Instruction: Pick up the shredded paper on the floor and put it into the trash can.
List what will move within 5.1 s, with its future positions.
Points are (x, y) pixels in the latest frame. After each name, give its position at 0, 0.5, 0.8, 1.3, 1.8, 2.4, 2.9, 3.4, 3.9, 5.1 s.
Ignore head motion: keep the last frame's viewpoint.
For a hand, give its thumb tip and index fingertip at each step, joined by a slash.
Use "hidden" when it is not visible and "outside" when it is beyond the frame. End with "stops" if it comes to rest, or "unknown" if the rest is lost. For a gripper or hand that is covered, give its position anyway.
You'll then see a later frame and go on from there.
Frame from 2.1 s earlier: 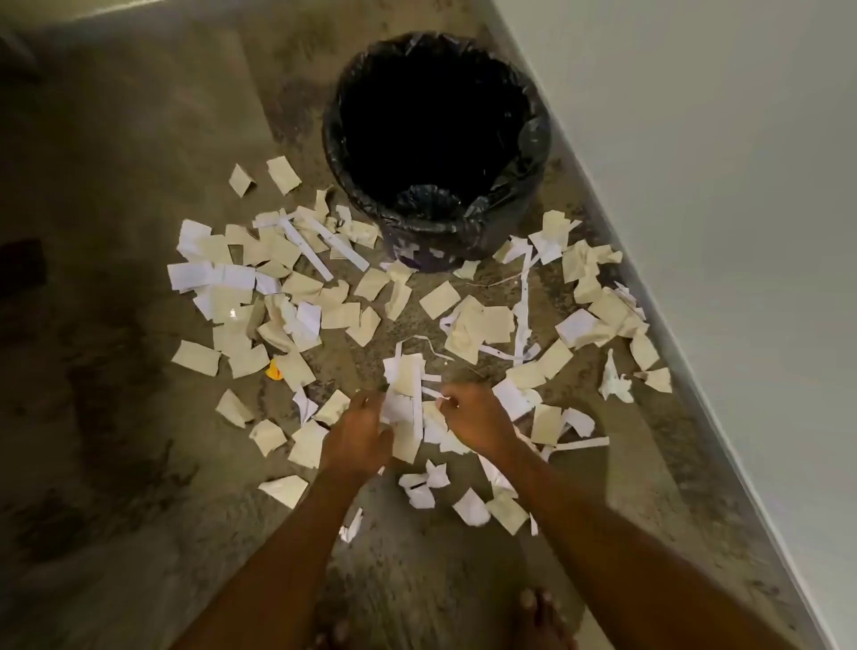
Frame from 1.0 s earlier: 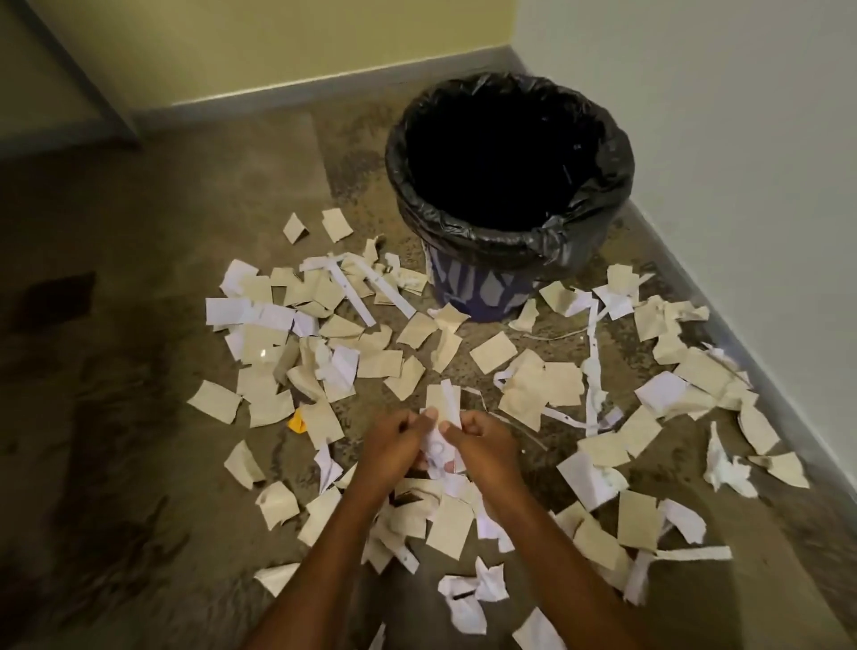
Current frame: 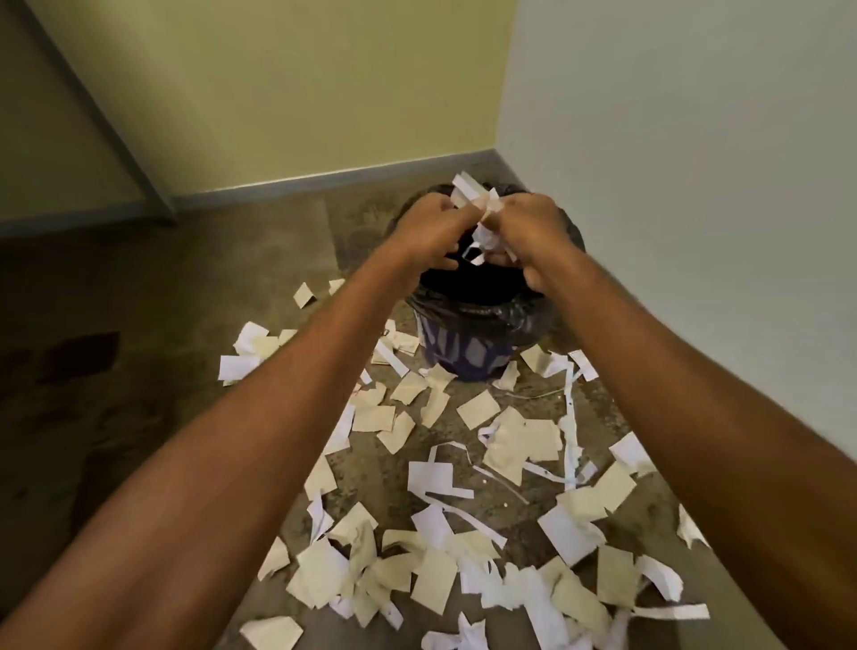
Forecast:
bunch of mostly beige paper scraps: (431, 570) (431, 570) (431, 570) (441, 559) (441, 558) (460, 352) (481, 250) hidden hidden hidden
bunch of mostly white paper scraps: hidden hidden hidden hidden hidden (459, 566) (459, 566) (459, 566) (468, 559) (475, 538)
left hand: (485, 198)/(470, 215) (476, 321)/(483, 342) (455, 501)/(443, 483) (411, 587)/(415, 533) (424, 567)/(426, 548) (453, 374)/(456, 360) (477, 256)/(466, 222) (475, 285)/(472, 270) (451, 600)/(455, 546) (466, 540)/(464, 489)
right hand: (485, 220)/(478, 224) (486, 298)/(476, 297) (432, 465)/(434, 449) (476, 598)/(452, 517) (456, 565)/(450, 528) (465, 379)/(456, 346) (493, 260)/(489, 219) (514, 285)/(516, 256) (489, 602)/(488, 574) (466, 568)/(494, 530)

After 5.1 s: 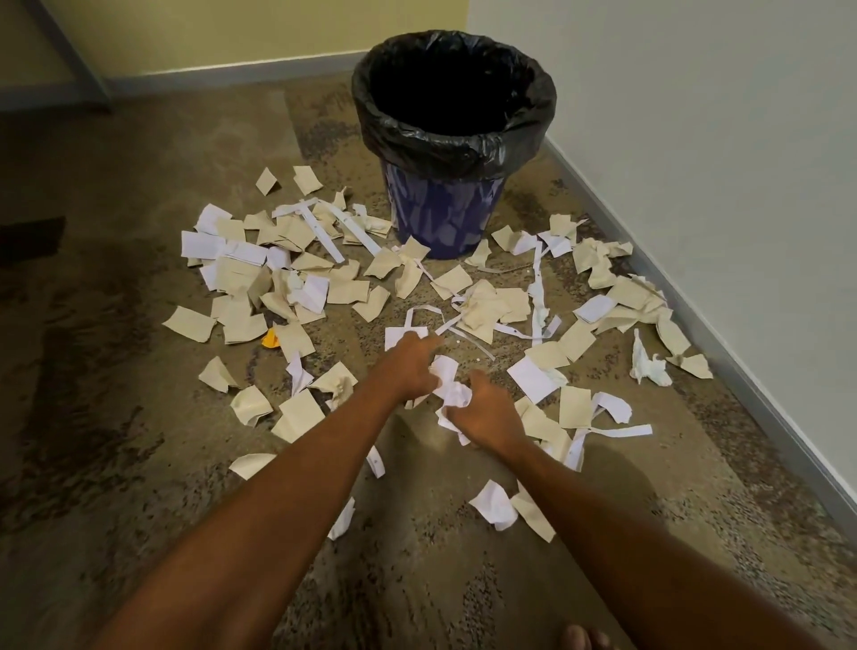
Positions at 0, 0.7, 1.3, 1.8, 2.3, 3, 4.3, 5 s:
bunch of mostly white paper scraps: (449, 389) (448, 391) (487, 150) (475, 66) hidden hidden hidden hidden
bunch of beige paper scraps and white strips: (538, 430) (538, 430) (538, 430) (538, 430) (538, 430) (546, 437) (566, 430) (529, 391)
left hand: (440, 382)/(438, 344) (442, 377)/(426, 375) (472, 144)/(462, 152) (462, 64)/(451, 60) (461, 75)/(468, 47) (563, 450)/(547, 414) (504, 440)/(508, 404) (497, 419)/(516, 404)
right hand: (441, 405)/(467, 378) (448, 393)/(459, 377) (483, 158)/(490, 144) (474, 71)/(479, 64) (515, 85)/(510, 62) (563, 401)/(554, 391) (582, 475)/(588, 456) (543, 423)/(543, 411)

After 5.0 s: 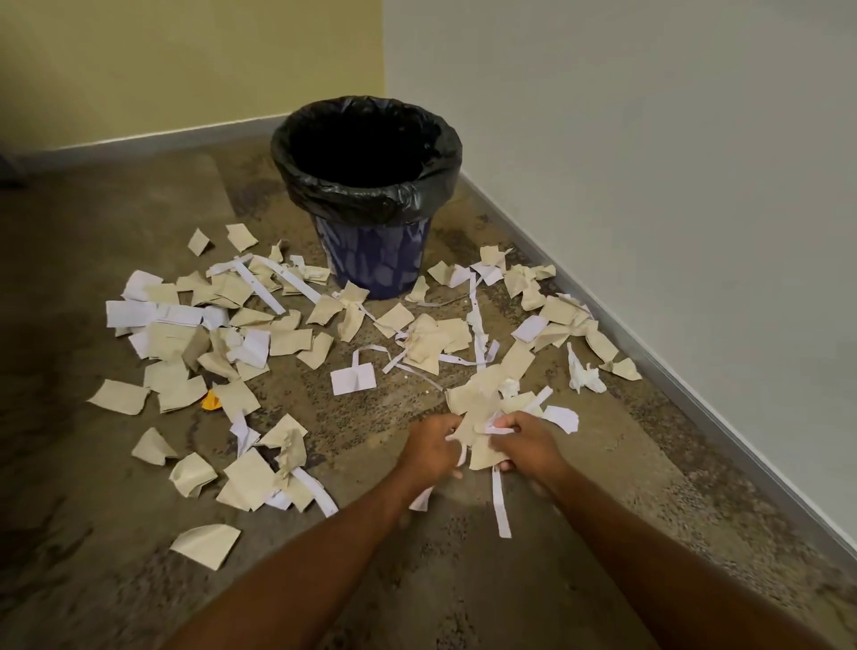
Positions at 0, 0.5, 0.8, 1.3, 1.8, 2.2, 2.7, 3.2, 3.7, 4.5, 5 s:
bunch of beige paper scraps and white strips: (482, 415) (481, 348) (478, 216) (383, 98) hidden hidden hidden hidden hidden hidden hidden
small bunch of beige and white paper scraps: hidden hidden (497, 398) (497, 398) (497, 398) (497, 398) (497, 398) (497, 398) (495, 401) (502, 404) (569, 412)
left hand: (451, 448)/(468, 430) (463, 358)/(474, 342) (452, 232)/(464, 226) (354, 124)/(372, 103) (355, 135)/(356, 128) (451, 243)/(451, 244) (440, 518)/(422, 472) (408, 435)/(407, 435) (499, 405)/(470, 378) (493, 418)/(487, 380) (495, 391)/(483, 375)
right hand: (496, 445)/(495, 433) (489, 356)/(489, 347) (479, 222)/(486, 216) (387, 95)/(391, 80) (377, 153)/(380, 149) (466, 212)/(460, 208) (453, 426)/(456, 421) (428, 458)/(442, 422) (478, 426)/(477, 429) (502, 419)/(524, 396) (572, 415)/(580, 400)

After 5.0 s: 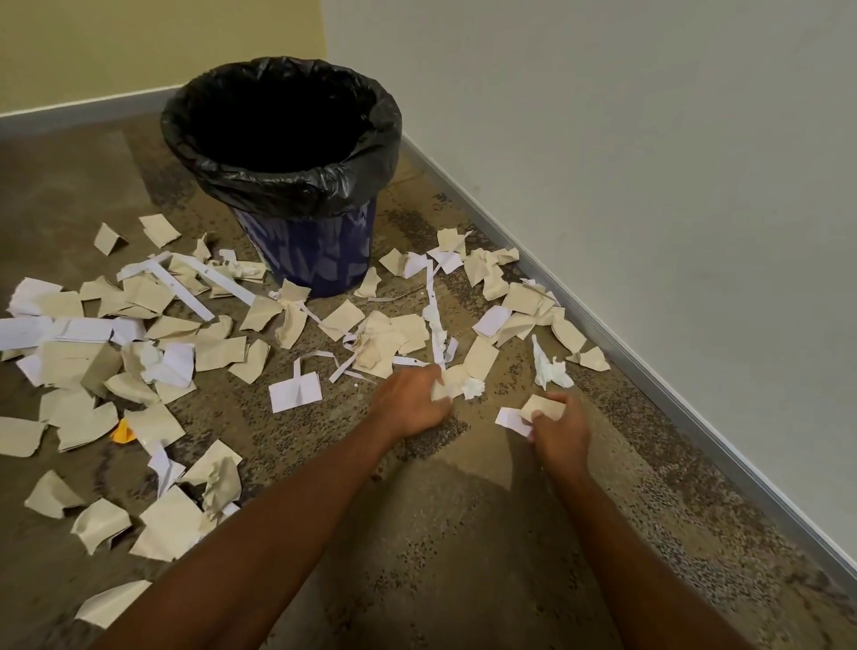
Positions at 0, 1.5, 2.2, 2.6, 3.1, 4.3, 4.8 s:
small bunch of beige and white paper scraps: (533, 411) (376, 127) (270, 169) hidden hidden hidden hidden
bunch of beige scraps with a white strip: (190, 507) (190, 507) (190, 507) (190, 507) (159, 529) (181, 512) (154, 518)
left hand: (451, 396)/(439, 377) (360, 117)/(369, 129) (218, 9)/(260, 74) (189, 120)/(218, 129) (137, 539)/(123, 532) (185, 559)/(148, 490) (155, 553)/(89, 488)
right hand: (536, 415)/(544, 398) (394, 125)/(390, 139) (251, 73)/(265, 98) (196, 127)/(187, 125) (149, 588)/(155, 488) (219, 565)/(161, 455) (206, 538)/(113, 465)

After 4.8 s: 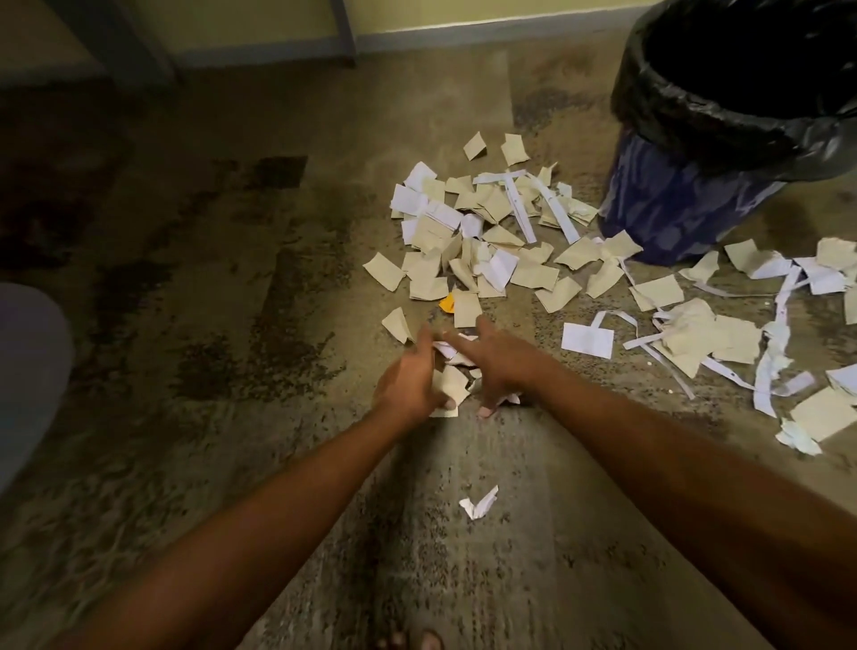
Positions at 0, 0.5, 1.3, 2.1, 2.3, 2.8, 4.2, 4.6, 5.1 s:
bunch of beige scraps with a white strip: (455, 379) (444, 385) (517, 307) outside (803, 55) hidden hidden hidden hidden
white rectangular paper piece: (587, 340) (587, 340) (587, 340) (587, 340) (587, 340) (587, 340) (580, 339) (583, 330) (562, 298)
left hand: (452, 404)/(430, 334) (451, 410)/(433, 373) (493, 338)/(482, 321) (769, 50)/(735, 32) (741, 76)/(739, 45) (743, 59)/(746, 48) (430, 324)/(432, 321) (422, 318)/(406, 311) (382, 329)/(359, 332)
right hand: (486, 417)/(446, 326) (459, 395)/(449, 354) (513, 336)/(506, 295) (803, 3)/outside (780, 37)/(777, 31) outside (568, 368)/(587, 360) (574, 349)/(579, 311) (556, 282)/(570, 265)

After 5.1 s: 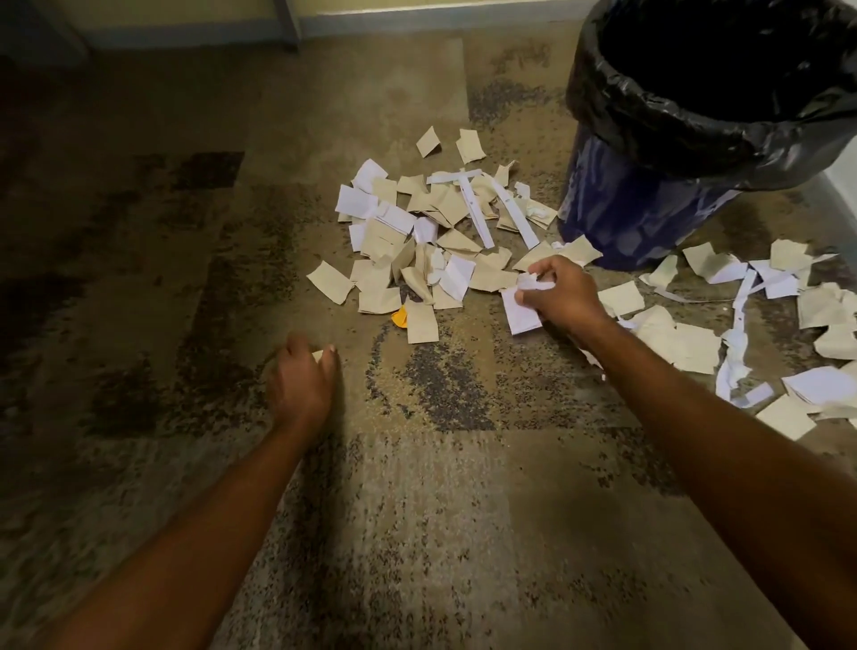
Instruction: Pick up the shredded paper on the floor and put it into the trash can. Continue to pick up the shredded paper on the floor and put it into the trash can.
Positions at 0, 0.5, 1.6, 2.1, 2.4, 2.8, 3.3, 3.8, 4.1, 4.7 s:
bunch of paper scraps with an orange bit: (462, 292) (452, 292) (460, 311) (555, 163) outside outside (810, 65) (810, 65) (810, 65) hidden
white rectangular paper piece: (522, 308) (502, 310) (498, 371) stops
left hand: (328, 348)/(302, 352) (401, 325)/(413, 295) (453, 325)/(423, 328) (537, 182)/(501, 194) outside outside outside/(750, 2) outside (746, 320)/(737, 324) (659, 382)/(678, 314)
right hand: (514, 293)/(529, 273) (470, 305)/(499, 250) (470, 327)/(479, 307) (562, 182)/(579, 158) outside outside (775, 8)/outside outside outside (755, 432)/(793, 393)

